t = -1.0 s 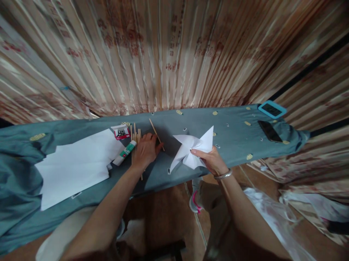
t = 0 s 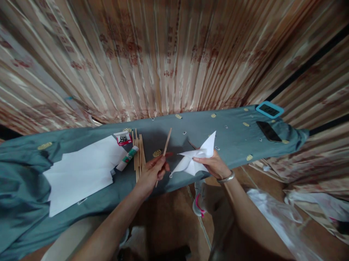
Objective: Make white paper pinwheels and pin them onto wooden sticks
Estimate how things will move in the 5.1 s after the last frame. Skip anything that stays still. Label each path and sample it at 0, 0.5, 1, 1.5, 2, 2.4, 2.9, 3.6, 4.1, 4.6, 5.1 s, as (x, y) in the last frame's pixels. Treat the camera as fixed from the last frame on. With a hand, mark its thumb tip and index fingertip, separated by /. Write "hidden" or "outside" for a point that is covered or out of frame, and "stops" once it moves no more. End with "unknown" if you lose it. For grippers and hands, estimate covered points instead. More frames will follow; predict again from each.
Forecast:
white paper pinwheel: (194, 158) (183, 172) (186, 174) (183, 174) (176, 178) (169, 186) (164, 192) (168, 186) stops
thin wooden stick: (164, 157) (170, 162) (173, 169) (170, 171) (162, 172) (164, 168) (163, 166) (170, 172) (170, 173) stops
left hand: (168, 157)/(172, 157) (172, 164)/(175, 164) (172, 171)/(178, 170) (169, 176)/(175, 173) (166, 171)/(170, 172) (169, 169)/(170, 171) (165, 165)/(167, 175) (172, 173)/(175, 169) (172, 176)/(175, 173) (171, 177)/(175, 173) (170, 178)/(174, 172)
right hand: (193, 160)/(194, 154) (195, 163)/(189, 162) (199, 166)/(192, 164) (195, 163)/(189, 162) (189, 168)/(183, 168) (181, 176)/(175, 175) (179, 180)/(170, 180) (179, 175)/(174, 176) stops

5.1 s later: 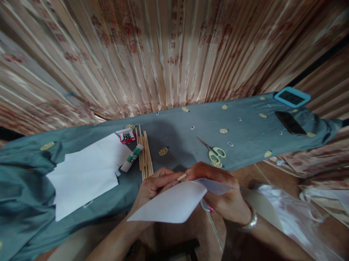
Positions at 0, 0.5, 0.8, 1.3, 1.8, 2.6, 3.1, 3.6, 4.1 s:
white paper pinwheel: (179, 198) (180, 200) (180, 200) (181, 201) (180, 199) (181, 201) (182, 194) (180, 192) (180, 191)
thin wooden stick: (179, 178) (178, 179) (178, 180) (177, 180) (165, 187) (149, 192) (146, 184) (144, 182) (143, 181)
left hand: (180, 183)/(185, 176) (178, 183)/(185, 177) (177, 184)/(185, 178) (177, 183)/(184, 176) (177, 184)/(183, 177) (171, 184)/(181, 177) (165, 176)/(176, 170) stops
right hand: (192, 184)/(188, 184) (192, 184)/(188, 186) (192, 183)/(188, 186) (192, 185)/(188, 185) (191, 184)/(187, 184) (188, 184)/(183, 183) (186, 177)/(180, 175) (185, 177)/(176, 164) (184, 179)/(170, 170)

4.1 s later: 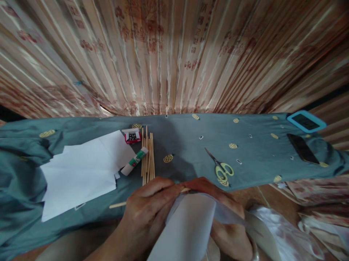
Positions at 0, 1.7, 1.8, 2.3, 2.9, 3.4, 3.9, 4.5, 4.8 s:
white paper pinwheel: (194, 219) hidden (198, 205) (198, 202) (191, 183) (189, 183) (191, 183) (205, 220) (207, 224)
thin wooden stick: (150, 198) (134, 204) (134, 204) (133, 205) (151, 190) hidden hidden (154, 211) (155, 213)
left hand: (173, 195)/(190, 190) (177, 199)/(191, 185) (177, 197)/(191, 184) (179, 198)/(190, 184) (174, 183)/(182, 178) (171, 186)/(181, 189) (174, 188)/(183, 191) (178, 205)/(193, 199) (178, 208)/(193, 205)

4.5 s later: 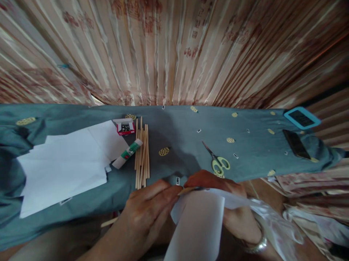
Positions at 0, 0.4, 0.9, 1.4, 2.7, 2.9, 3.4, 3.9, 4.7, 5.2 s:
white paper pinwheel: (202, 216) (204, 221) (204, 222) (204, 220) (197, 162) (196, 170) (186, 167) (183, 165) (185, 165) (186, 164)
thin wooden stick: (146, 207) (146, 210) (142, 215) hidden (169, 175) (173, 171) (163, 179) (162, 177) (162, 172) (166, 170)
left hand: (172, 200)/(189, 194) (173, 203)/(189, 200) (173, 213)/(194, 204) unknown
right hand: (198, 196)/(187, 192) (199, 201)/(188, 196) (199, 204)/(186, 199) (195, 201)/(186, 198) (202, 164)/(193, 154) (203, 159)/(197, 150) (197, 151)/(193, 148) (195, 150)/(191, 150) (192, 173)/(186, 163) (188, 167)/(186, 161)

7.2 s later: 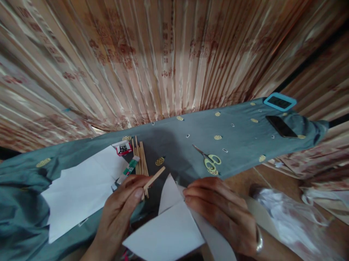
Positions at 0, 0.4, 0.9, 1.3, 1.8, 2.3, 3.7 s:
white paper pinwheel: (180, 223) (179, 221) (180, 219) (184, 213) (181, 211) (170, 219) (167, 226)
thin wooden stick: (144, 188) (154, 199) (156, 201) (158, 202) (156, 200) (148, 196) (160, 187)
left hand: (143, 188)/(155, 180) (157, 201)/(166, 195) (157, 205)/(168, 200) (160, 205)/(169, 199) (159, 200)/(167, 198) (157, 185)/(162, 182) (165, 186)/(169, 192)
right hand: (208, 216)/(184, 204) (201, 213)/(183, 203) (194, 206)/(182, 198) (193, 197)/(183, 193) (189, 194)/(183, 194) (182, 201)/(175, 202) (180, 205)/(173, 208)

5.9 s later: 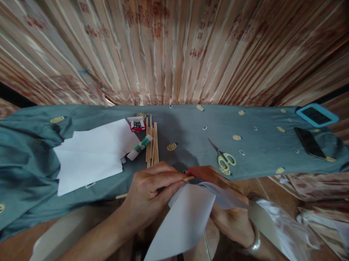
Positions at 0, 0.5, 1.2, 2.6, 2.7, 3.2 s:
white paper pinwheel: (190, 210) (183, 198) (181, 187) (186, 179) (187, 179) (192, 187)
thin wooden stick: (156, 187) (150, 181) (148, 175) (154, 173) (154, 173) (154, 182)
left hand: (184, 182)/(193, 181) (181, 175)/(186, 177) (178, 166)/(183, 170) (178, 166)/(182, 166) (178, 167)/(182, 170) (178, 172)/(182, 178)
right hand: (200, 190)/(189, 175) (191, 187)/(183, 173) (189, 176)/(180, 165) (189, 171)/(180, 163) (189, 172)/(181, 165) (191, 175)/(185, 168)

